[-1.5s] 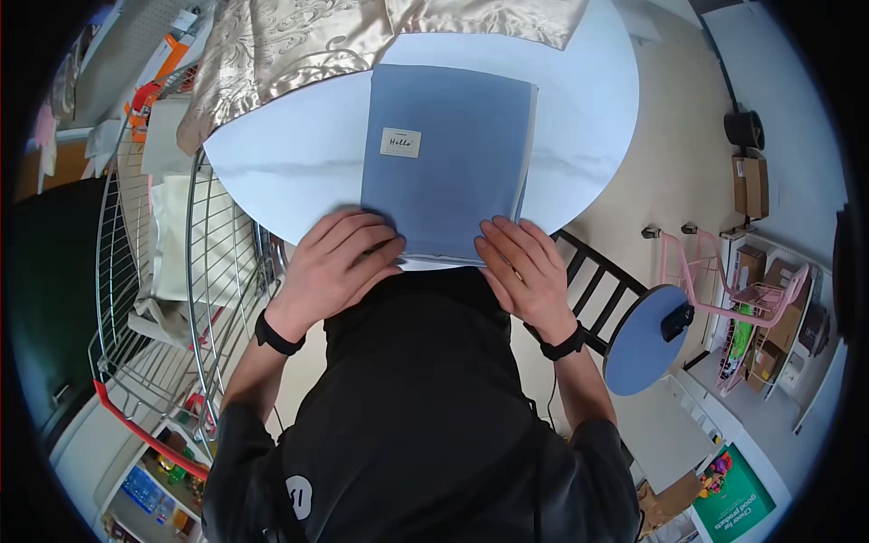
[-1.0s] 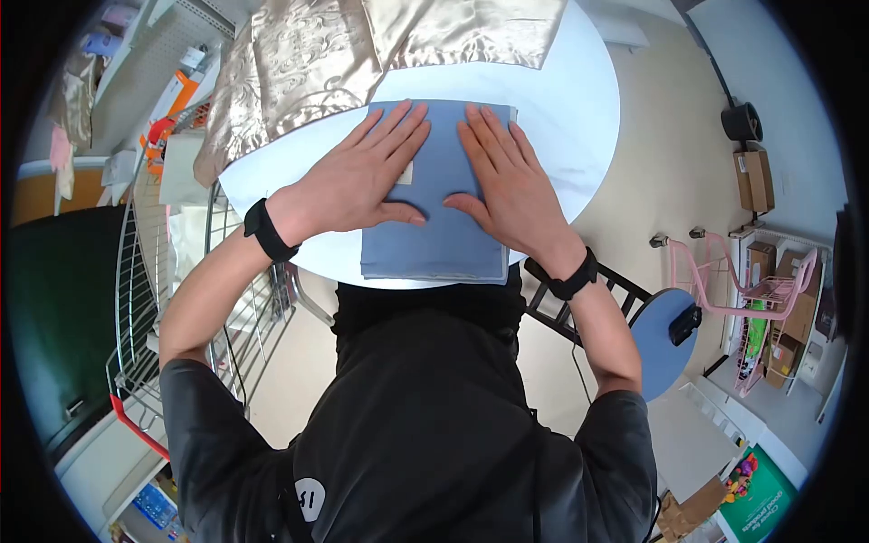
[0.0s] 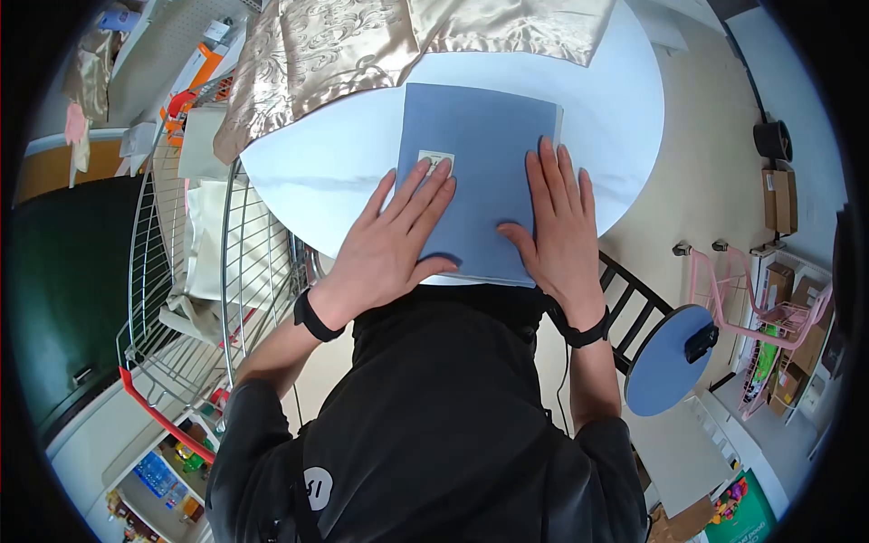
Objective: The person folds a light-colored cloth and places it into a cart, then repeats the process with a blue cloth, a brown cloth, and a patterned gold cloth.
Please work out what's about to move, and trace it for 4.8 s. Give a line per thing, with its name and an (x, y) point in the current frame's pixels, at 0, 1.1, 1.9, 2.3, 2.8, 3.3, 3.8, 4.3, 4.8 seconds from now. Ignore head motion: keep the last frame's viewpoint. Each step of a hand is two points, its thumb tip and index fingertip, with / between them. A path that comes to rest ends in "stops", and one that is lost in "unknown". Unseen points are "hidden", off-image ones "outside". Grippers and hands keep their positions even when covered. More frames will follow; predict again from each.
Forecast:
folded blue cloth with label: (478, 182) (474, 192) (452, 191) (217, 151) (161, 138) (170, 156) stops
gold satin cloth with brown back: (387, 34) (387, 34) (387, 34) (387, 34) (387, 34) (387, 34) (387, 34) outside (444, 45)
left hand: (450, 264)/(449, 180) (376, 226)/(405, 223) (411, 201)/(426, 198) (202, 104)/(219, 105) (183, 147)/(190, 141) (233, 164)/(243, 171) (270, 110)/(262, 84) (348, 43)/(352, 32) (356, 156)/(382, 125)
right hand: (501, 223)/(535, 154) (539, 244)/(554, 202) (562, 221)/(577, 177) (556, 193)/(560, 157) (556, 188)/(558, 158) (557, 184)/(551, 162) (562, 185)/(556, 166) (574, 160)/(610, 84) (597, 115)/(587, 86)

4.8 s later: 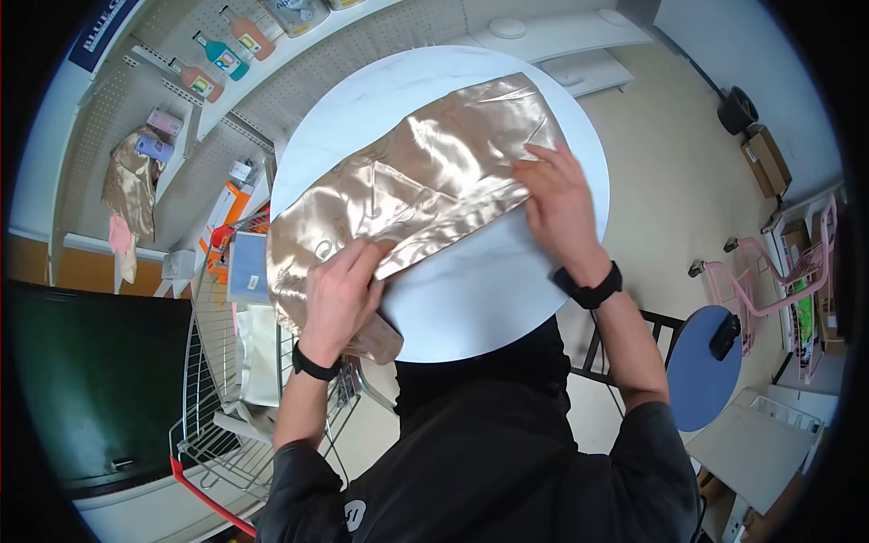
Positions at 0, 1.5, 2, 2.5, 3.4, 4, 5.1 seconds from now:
gold satin cloth with brown back: (405, 187) outside (422, 154) (423, 194) (431, 213) (478, 210) (443, 242)
left hand: (375, 267)/(387, 243) (48, 192)/(56, 180) (91, 187)/(108, 174) (252, 219)/(254, 226) (256, 256)/(252, 250) (326, 317)/(353, 291) (345, 405)/(351, 397)

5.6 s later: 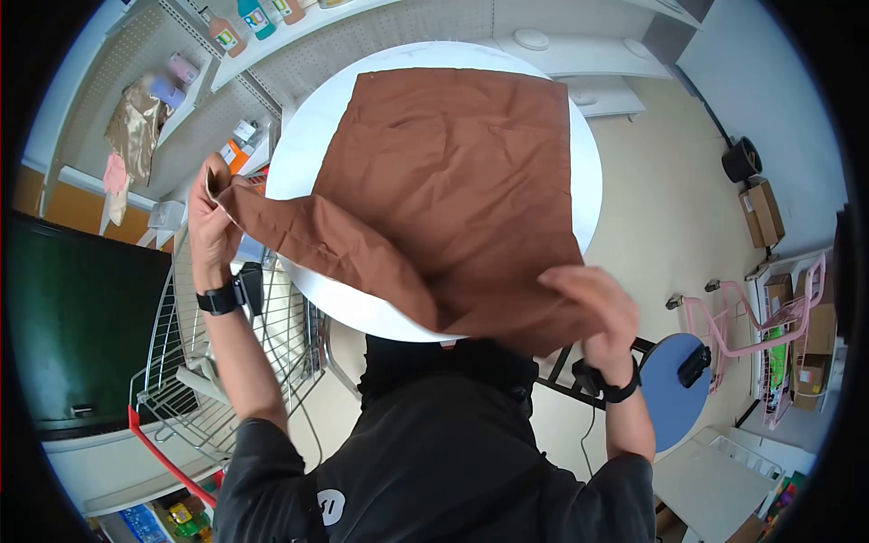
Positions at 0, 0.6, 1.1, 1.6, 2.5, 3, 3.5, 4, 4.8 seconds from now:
gold satin cloth with brown back: (445, 210) (413, 269) (414, 286) (422, 227) (438, 229) (443, 190) (441, 188) (441, 197) (439, 196)
left hand: (238, 192)/(225, 184) (237, 377)/(236, 372) (182, 372)/(195, 373) (187, 255)/(202, 257) (293, 161)/(296, 171) (333, 98)/(328, 114) (321, 95)/(320, 104) (331, 117)/(327, 127) (332, 119)/(327, 110)
right hand: (579, 303)/(558, 277) (566, 383)/(565, 367) (594, 356)/(595, 321) (616, 282)/(608, 274) (549, 153)/(554, 135) (556, 103)/(563, 109) (555, 97)/(561, 98) (549, 107)/(553, 110) (553, 105)/(552, 104)

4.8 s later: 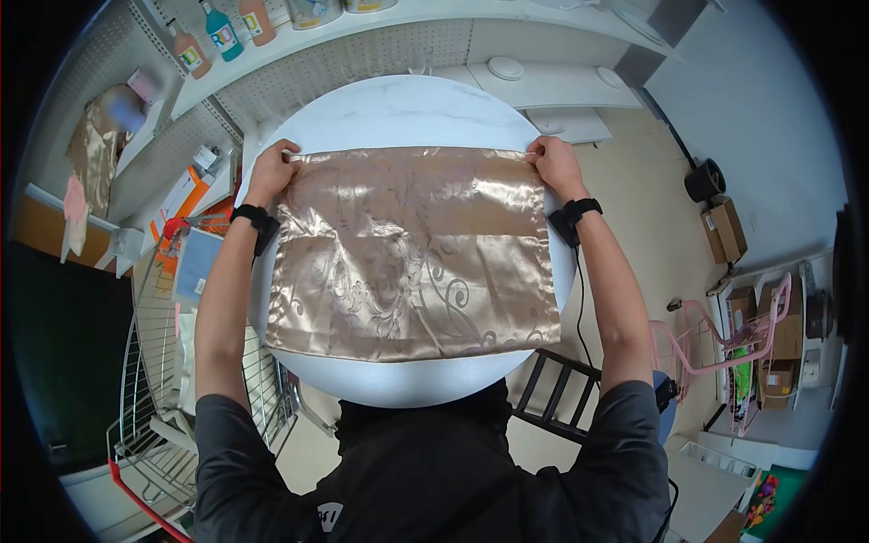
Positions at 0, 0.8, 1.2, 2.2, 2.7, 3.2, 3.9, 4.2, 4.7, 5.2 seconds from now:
gold satin cloth with brown back: (413, 252) (410, 253) (411, 252) (397, 130) (382, 179) (395, 276) (395, 288) stops
left hand: (300, 162)/(294, 152) (295, 164)/(292, 162) (298, 159)/(290, 156) (195, 43)/(197, 48) (226, 277)/(228, 273) (274, 370)/(276, 368) (278, 364)/(279, 361) (339, 360)/(340, 350) (381, 364)/(386, 351) (381, 369)/(383, 359)
right hand: (534, 156)/(532, 154) (537, 155)/(535, 155) (539, 157)/(535, 156) (619, 51)/(614, 47) (589, 249)/(583, 241) (546, 347)/(543, 345) (554, 335)/(543, 324) (504, 350)/(495, 336) (469, 352)/(461, 341) (469, 360)/(461, 348)

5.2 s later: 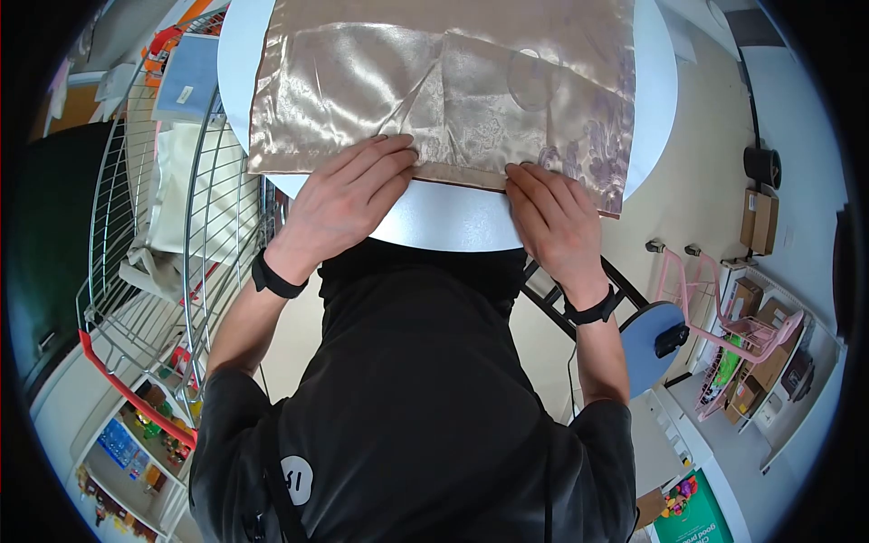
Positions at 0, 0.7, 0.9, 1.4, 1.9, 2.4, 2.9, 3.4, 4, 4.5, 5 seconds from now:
gold satin cloth with brown back: (445, 84) (444, 87) (460, 91) (497, 80) (490, 96) (479, 103) (474, 100) (473, 102) (470, 104) (453, 84) (423, 82)
left hand: (397, 187)/(403, 172) (353, 211)/(372, 185) (372, 200)/(385, 163) (449, 225)/(449, 142) (508, 219)/(535, 183) (573, 236)/(583, 220) (566, 228)/(574, 213) (571, 227)/(580, 211) (558, 239)/(566, 226) (435, 229)/(451, 165) (281, 210)/(274, 155)
right hand: (522, 204)/(518, 184) (532, 228)/(536, 213) (485, 229)/(495, 179) (440, 248)/(459, 166) (612, 234)/(617, 235) (600, 225)/(600, 235) (599, 223)/(599, 230) (611, 228)/(607, 233) (596, 236)/(601, 240) (594, 241)/(608, 227) (613, 258)/(626, 232)

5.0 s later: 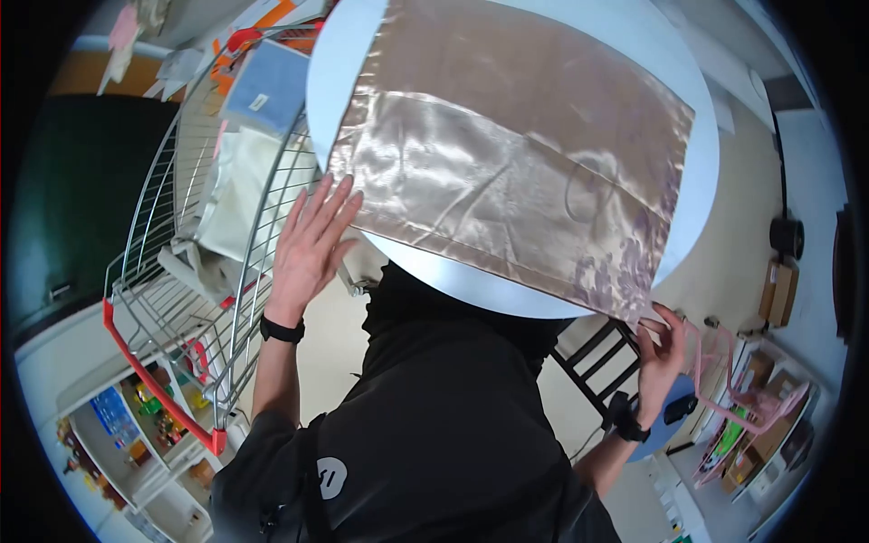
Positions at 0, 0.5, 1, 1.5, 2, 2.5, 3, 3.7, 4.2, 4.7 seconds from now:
gold satin cloth with brown back: (509, 156) (519, 145) (513, 232) (488, 303) (512, 267) (516, 250) (525, 248) (483, 249) (516, 218) (574, 136)
left hand: (355, 246)/(360, 194) (319, 206)/(348, 177) (292, 247)/(301, 237) (273, 240)/(278, 231) (301, 151)/(315, 175) (331, 137)/(327, 156) (333, 140)/(326, 145) (342, 152)/(343, 127) (339, 103)/(333, 100) (329, 128)/(348, 116)
right hand: (641, 332)/(656, 310) (635, 315)/(630, 282) (666, 346)/(663, 336) (683, 351)/(680, 338) (675, 257)/(662, 273) (662, 246)/(662, 257) (669, 242)/(673, 237) (658, 248)/(664, 228) (688, 229)/(693, 229) (688, 264)/(690, 248)

